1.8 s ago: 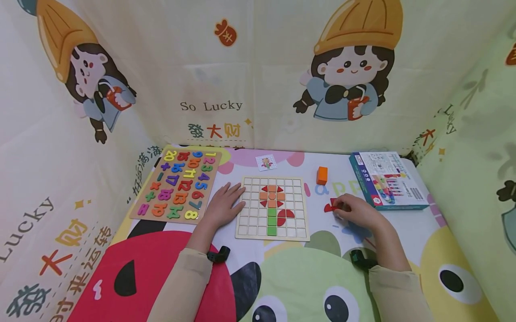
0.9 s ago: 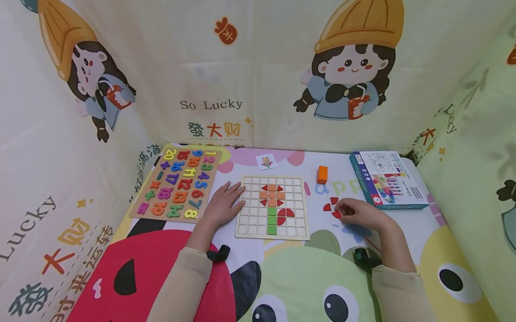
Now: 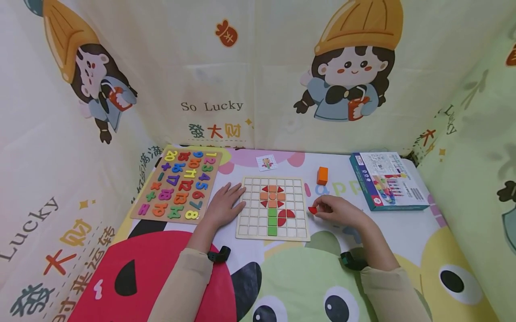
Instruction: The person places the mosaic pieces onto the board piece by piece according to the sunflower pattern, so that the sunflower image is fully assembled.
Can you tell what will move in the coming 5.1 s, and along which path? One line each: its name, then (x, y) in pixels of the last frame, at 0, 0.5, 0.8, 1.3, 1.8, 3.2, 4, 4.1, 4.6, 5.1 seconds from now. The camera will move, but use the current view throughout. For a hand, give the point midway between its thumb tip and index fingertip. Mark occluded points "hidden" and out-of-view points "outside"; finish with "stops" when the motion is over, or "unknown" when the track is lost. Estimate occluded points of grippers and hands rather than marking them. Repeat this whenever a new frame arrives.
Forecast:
red quarter-circle mosaic piece: (312, 210) (283, 213) (269, 217) (264, 220) stops
right hand: (315, 215) (284, 218) (271, 222) (264, 225) (263, 224) (330, 200) (333, 205) stops

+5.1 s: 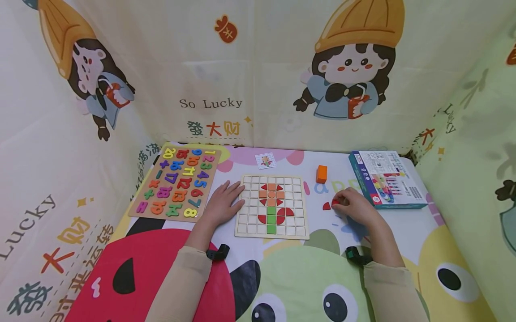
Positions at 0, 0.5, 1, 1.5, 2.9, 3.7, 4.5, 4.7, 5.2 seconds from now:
red triangular mosaic piece: (335, 202) (333, 204) (332, 203) (333, 204) (308, 199) (267, 207) (262, 209) stops
right hand: (335, 205) (338, 206) (335, 206) (335, 205) (307, 204) (265, 212) (259, 213) (260, 213) (267, 210)

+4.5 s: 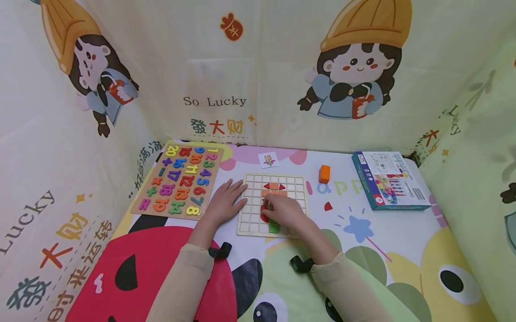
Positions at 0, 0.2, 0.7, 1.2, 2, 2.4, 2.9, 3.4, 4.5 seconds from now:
red quarter-circle mosaic piece: (328, 207) (328, 207) (328, 207) (328, 207) (328, 207) (328, 207) (323, 205) (304, 203) hidden
right hand: (262, 212) (263, 212) (270, 209) (302, 203) (331, 207) (331, 208) (327, 206) (307, 206) unknown

